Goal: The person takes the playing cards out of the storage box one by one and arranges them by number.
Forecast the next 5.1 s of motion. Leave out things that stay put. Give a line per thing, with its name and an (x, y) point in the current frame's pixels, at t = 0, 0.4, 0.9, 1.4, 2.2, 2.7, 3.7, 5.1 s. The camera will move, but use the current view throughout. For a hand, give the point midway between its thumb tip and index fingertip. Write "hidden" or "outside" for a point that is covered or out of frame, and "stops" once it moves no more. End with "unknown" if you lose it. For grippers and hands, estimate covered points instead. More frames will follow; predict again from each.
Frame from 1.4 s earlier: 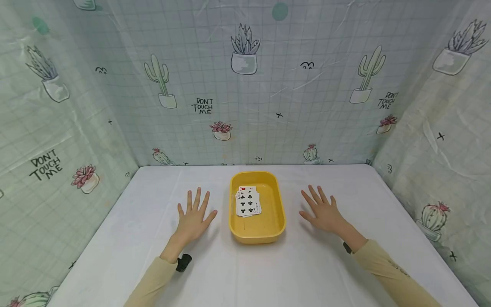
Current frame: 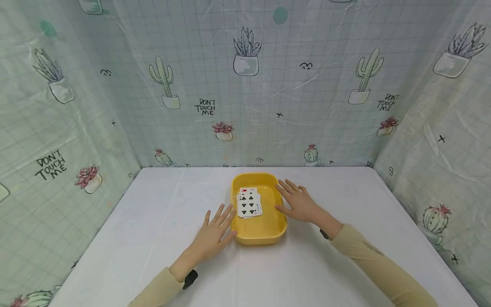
six of clubs playing card: (248, 206) (248, 206) (248, 206) (248, 206) (247, 206) (247, 206) (248, 205) (257, 197)
right hand: (274, 196) (261, 197) (248, 193) (244, 197) (247, 206) (248, 206) (249, 206) (259, 198)

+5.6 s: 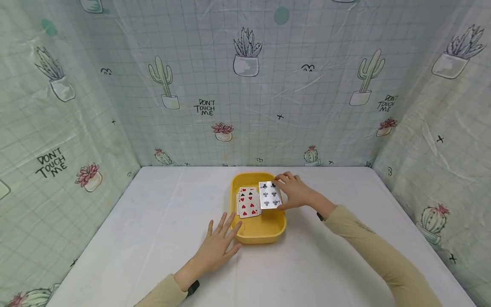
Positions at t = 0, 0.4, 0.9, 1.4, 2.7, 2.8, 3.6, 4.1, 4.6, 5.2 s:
six of clubs playing card: (270, 195) (284, 191) (300, 191) (304, 191) (297, 198) stops
right hand: (273, 196) (288, 193) (303, 192) (307, 192) (300, 198) (300, 198) (301, 198) (302, 196) (299, 192) (283, 189)

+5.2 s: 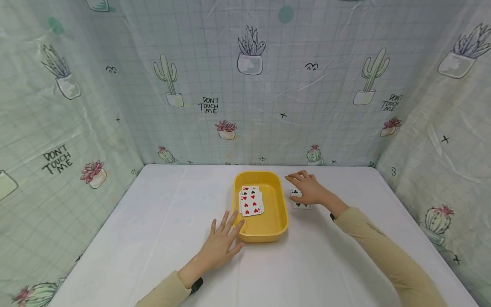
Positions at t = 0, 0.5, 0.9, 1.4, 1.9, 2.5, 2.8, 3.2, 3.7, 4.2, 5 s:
right hand: (286, 188) (276, 189) (267, 193) (257, 201) (253, 206) (252, 207) stops

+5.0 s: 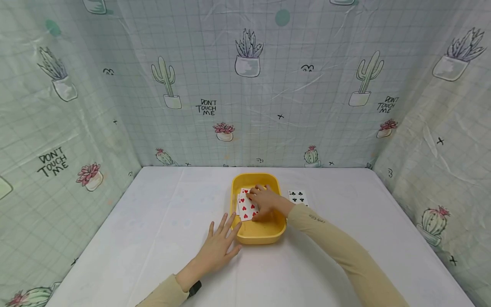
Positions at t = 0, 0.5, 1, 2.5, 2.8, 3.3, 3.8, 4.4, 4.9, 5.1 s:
six of hearts playing card: (248, 208) (250, 206) (255, 202) (283, 199) (289, 197) (302, 195) (311, 195) (318, 197) stops
right hand: (247, 208) (249, 206) (254, 203) (283, 199) (289, 198) (302, 195) (311, 196) (318, 198) stops

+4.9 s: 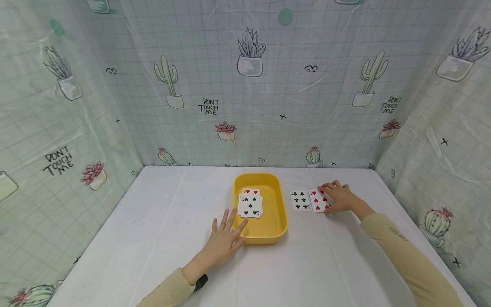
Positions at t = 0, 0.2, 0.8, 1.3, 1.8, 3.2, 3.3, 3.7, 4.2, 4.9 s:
right hand: (320, 200) (320, 201) (320, 201) (319, 201) (317, 196) (292, 190) (288, 190) (278, 193) (264, 198) (253, 205)

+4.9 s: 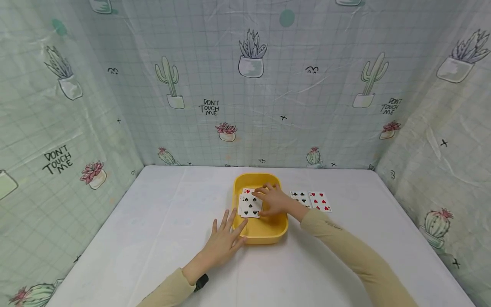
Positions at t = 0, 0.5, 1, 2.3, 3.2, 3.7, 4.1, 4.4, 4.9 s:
five of spades playing card: (250, 206) (250, 206) (250, 206) (251, 205) (253, 207) (255, 207) (255, 206) (257, 205) (260, 202)

